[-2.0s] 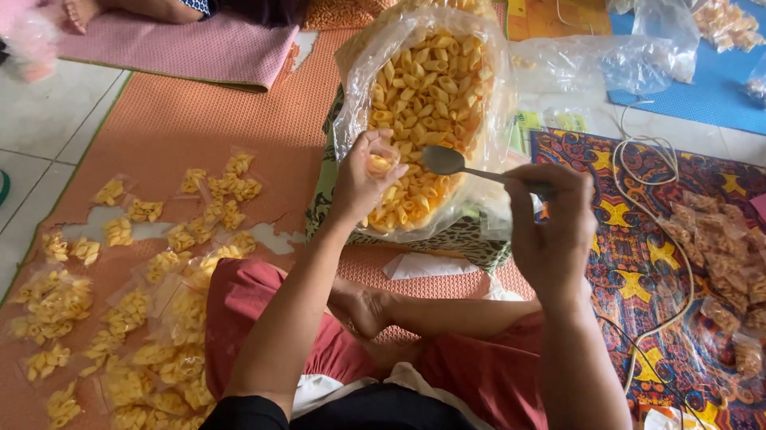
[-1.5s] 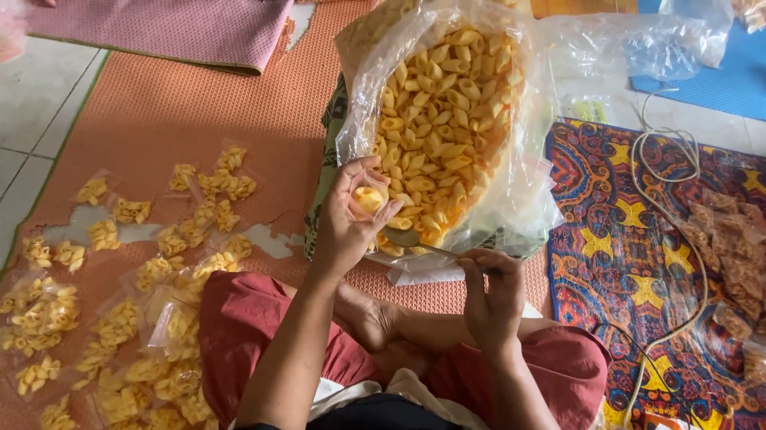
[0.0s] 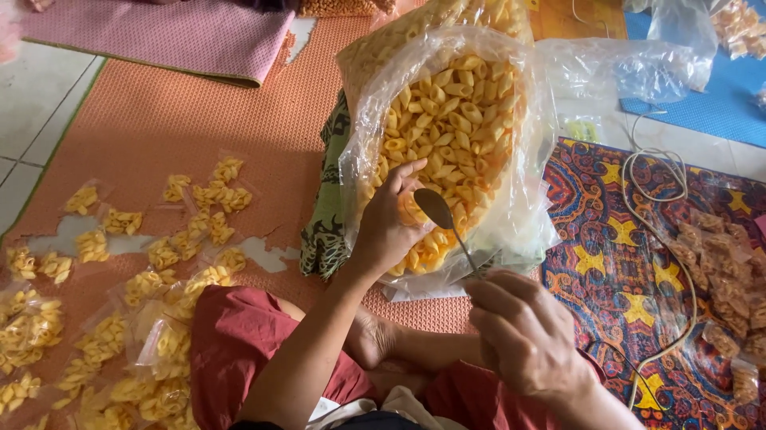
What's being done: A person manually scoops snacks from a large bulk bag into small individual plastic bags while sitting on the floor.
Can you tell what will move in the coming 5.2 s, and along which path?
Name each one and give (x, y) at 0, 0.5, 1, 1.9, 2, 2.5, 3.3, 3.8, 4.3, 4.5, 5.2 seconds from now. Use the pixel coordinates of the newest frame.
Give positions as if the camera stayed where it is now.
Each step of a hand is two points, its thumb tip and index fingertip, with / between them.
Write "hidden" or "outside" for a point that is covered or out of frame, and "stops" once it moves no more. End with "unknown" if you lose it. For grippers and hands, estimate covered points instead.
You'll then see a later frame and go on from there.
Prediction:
metal spoon: (456, 236) (475, 231) (460, 238) (490, 235) (485, 237) (461, 237) (370, 337) stops
small clear zip bag: (410, 208) (409, 209) (387, 218) (404, 216) (406, 216) (406, 220) (391, 260) (427, 241) (428, 279) (416, 273) (414, 225)
left hand: (436, 226)/(421, 164) (432, 228)/(419, 164) (416, 227)/(393, 172) (432, 231)/(411, 171) (434, 230)/(411, 171) (436, 232)/(416, 170) (408, 277)/(415, 191) (418, 267)/(428, 192) (419, 270)/(423, 263) (407, 261)/(410, 258) (419, 194)/(413, 177)
right hand: (475, 310)/(484, 309) (508, 290)/(507, 304) (477, 269)/(488, 271) (536, 284)/(568, 293) (521, 286)/(537, 297) (487, 293)/(494, 307) (491, 112)/(525, 66) (429, 251)/(437, 228) (416, 289)/(427, 256) (420, 286)/(432, 253) (436, 193)/(446, 178)

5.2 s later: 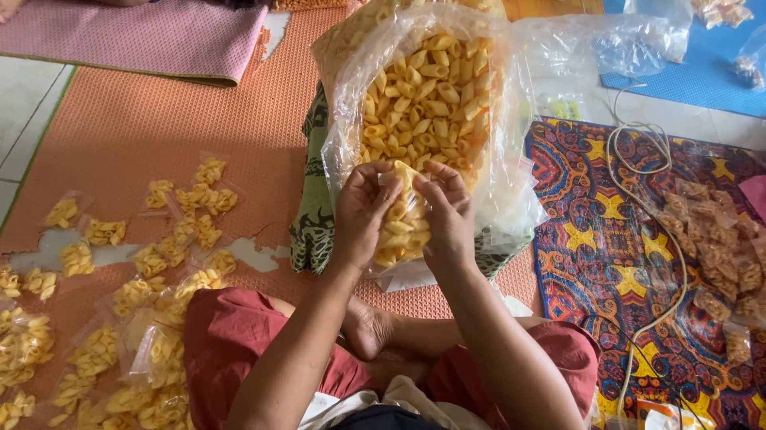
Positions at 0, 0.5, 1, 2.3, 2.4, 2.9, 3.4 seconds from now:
small clear zip bag: (401, 217) (397, 221) (392, 211) (421, 298) (423, 300) (422, 307) (423, 307)
left hand: (403, 186)/(396, 169) (394, 186)/(383, 167) (387, 191)/(374, 169) (421, 291)/(417, 285) (423, 293)/(419, 286) (421, 301)/(418, 294) (431, 312)/(426, 288)
right hand: (420, 184)/(429, 168) (411, 210)/(438, 173) (423, 176)/(432, 143) (438, 296)/(442, 288) (436, 298)/(440, 291) (440, 301)/(437, 298) (435, 303)/(433, 307)

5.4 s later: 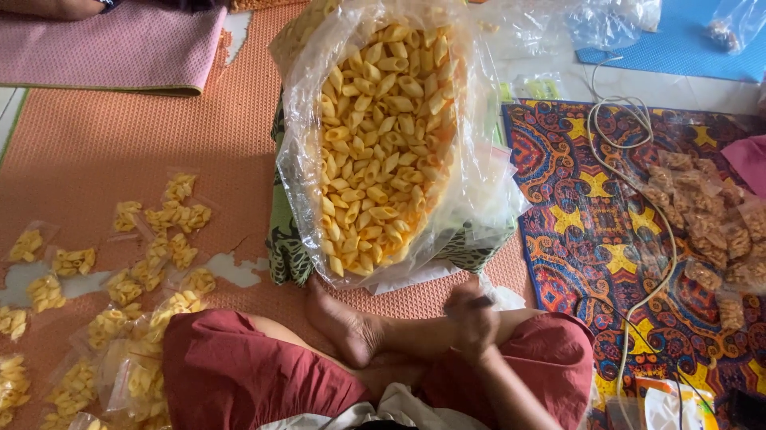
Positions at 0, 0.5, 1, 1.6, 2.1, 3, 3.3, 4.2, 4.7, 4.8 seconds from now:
metal spoon: (478, 303) hidden hidden hidden (436, 400) (426, 410) (406, 429) (464, 228) (413, 288) (411, 289)
small clear zip bag: hidden (497, 166) (512, 156) (441, 349) (402, 359) (394, 356) (375, 369) (348, 346) (344, 304) (343, 306)
right hand: (458, 299)/(455, 288) (501, 153)/(511, 161) (534, 155)/(529, 157) (476, 348)/(479, 345) (427, 379)/(418, 364) (423, 382)/(417, 365) (402, 404)/(380, 357) (492, 205)/(473, 194) (449, 291)/(435, 273) (442, 293)/(431, 271)

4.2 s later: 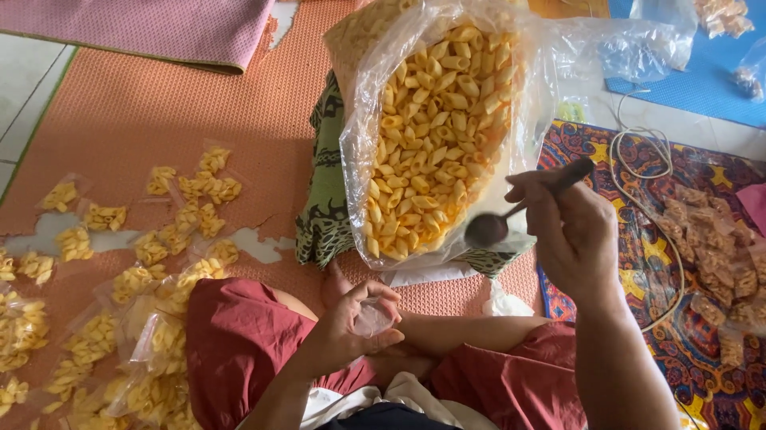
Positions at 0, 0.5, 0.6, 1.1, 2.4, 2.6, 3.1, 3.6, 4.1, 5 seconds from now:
metal spoon: (524, 204) (455, 263) (453, 263) (461, 240) (442, 265) (458, 247) (507, 250) (488, 251) (469, 252) (500, 255)
small clear zip bag: (372, 318) (372, 278) (372, 280) (378, 282) (387, 285) (389, 287) (396, 277) (395, 270) (384, 285) (387, 283)
left hand: (399, 340)/(396, 303) (407, 293)/(399, 257) (407, 295)/(398, 258) (410, 295)/(396, 254) (420, 305)/(406, 256) (417, 303)/(402, 254) (426, 297)/(406, 242) (412, 294)/(407, 245) (419, 298)/(401, 254) (422, 300)/(395, 238)
right hand: (538, 195)/(520, 183) (481, 274)/(469, 256) (475, 275)/(466, 253) (510, 251)/(491, 242) (463, 278)/(456, 265) (499, 259)/(488, 248) (574, 240)/(550, 217) (403, 268)/(391, 222) (483, 253)/(481, 230) (565, 258)/(548, 238)

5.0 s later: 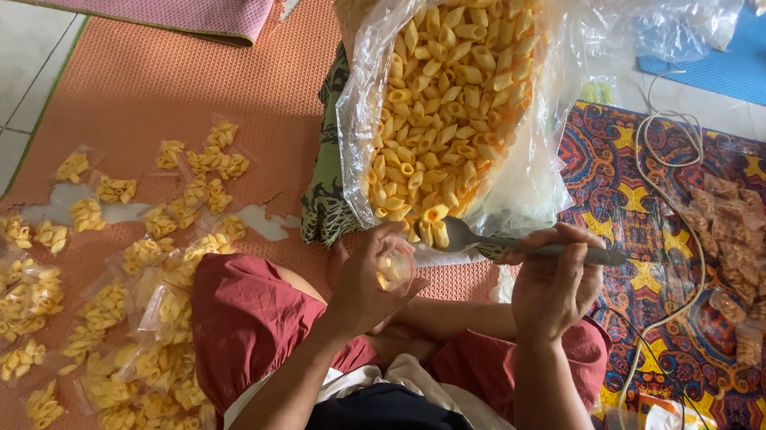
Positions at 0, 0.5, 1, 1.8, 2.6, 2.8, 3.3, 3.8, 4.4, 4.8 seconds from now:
metal spoon: (512, 245) (472, 285) (507, 264) (463, 222) (465, 288) (474, 298) (424, 308) (452, 237) (460, 225) (490, 276)
left hand: (429, 288)/(403, 224) (417, 282)/(405, 227) (418, 289)/(401, 232) (420, 293)/(396, 237) (420, 283)/(400, 225) (418, 278)/(399, 222) (419, 280)/(404, 229) (424, 293)/(401, 232) (420, 288)/(392, 225) (408, 277)/(388, 220)
right hand: (583, 250)/(565, 229) (483, 304)/(486, 257) (533, 280)/(536, 247) (509, 227)/(495, 221) (484, 317)/(479, 298) (499, 339)/(488, 317) (440, 356)/(433, 334) (472, 248)/(461, 238) (502, 234)/(490, 226) (535, 282)/(531, 263)

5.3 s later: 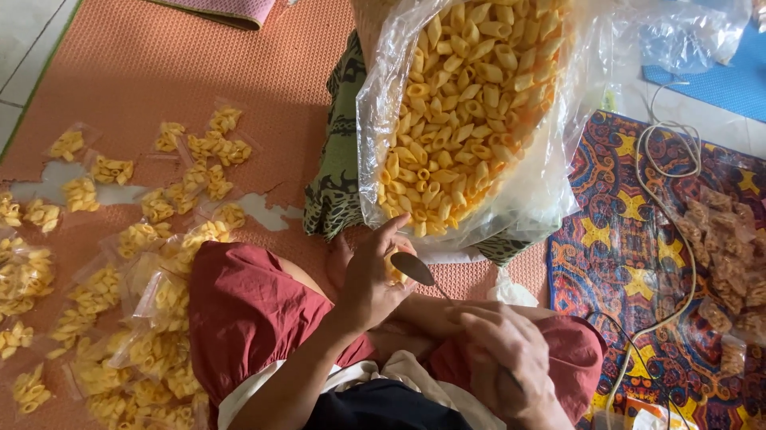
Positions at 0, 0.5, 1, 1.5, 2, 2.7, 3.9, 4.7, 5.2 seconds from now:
metal spoon: (448, 299) (452, 301) (502, 184) (489, 60) stops
small clear zip bag: (396, 268) (399, 270) (354, 273) (372, 225) (461, 135) (474, 108) (479, 144) (478, 170) (484, 173)
left hand: (420, 275)/(404, 218) (419, 277)/(402, 216) (382, 282)/(355, 218) (385, 236)/(376, 127) (477, 134)/(483, 40) (472, 92)/(473, 88) (496, 145)/(495, 129) (478, 168)/(476, 164) (475, 173)/(473, 167)
right hand: (472, 340)/(467, 318) (463, 359)/(466, 333) (547, 180)/(547, 154) (485, 33)/outside (471, 121)/(462, 103) (483, 110)/(486, 110) (502, 143)/(504, 129) (506, 159)/(506, 158) (504, 169)/(509, 166)

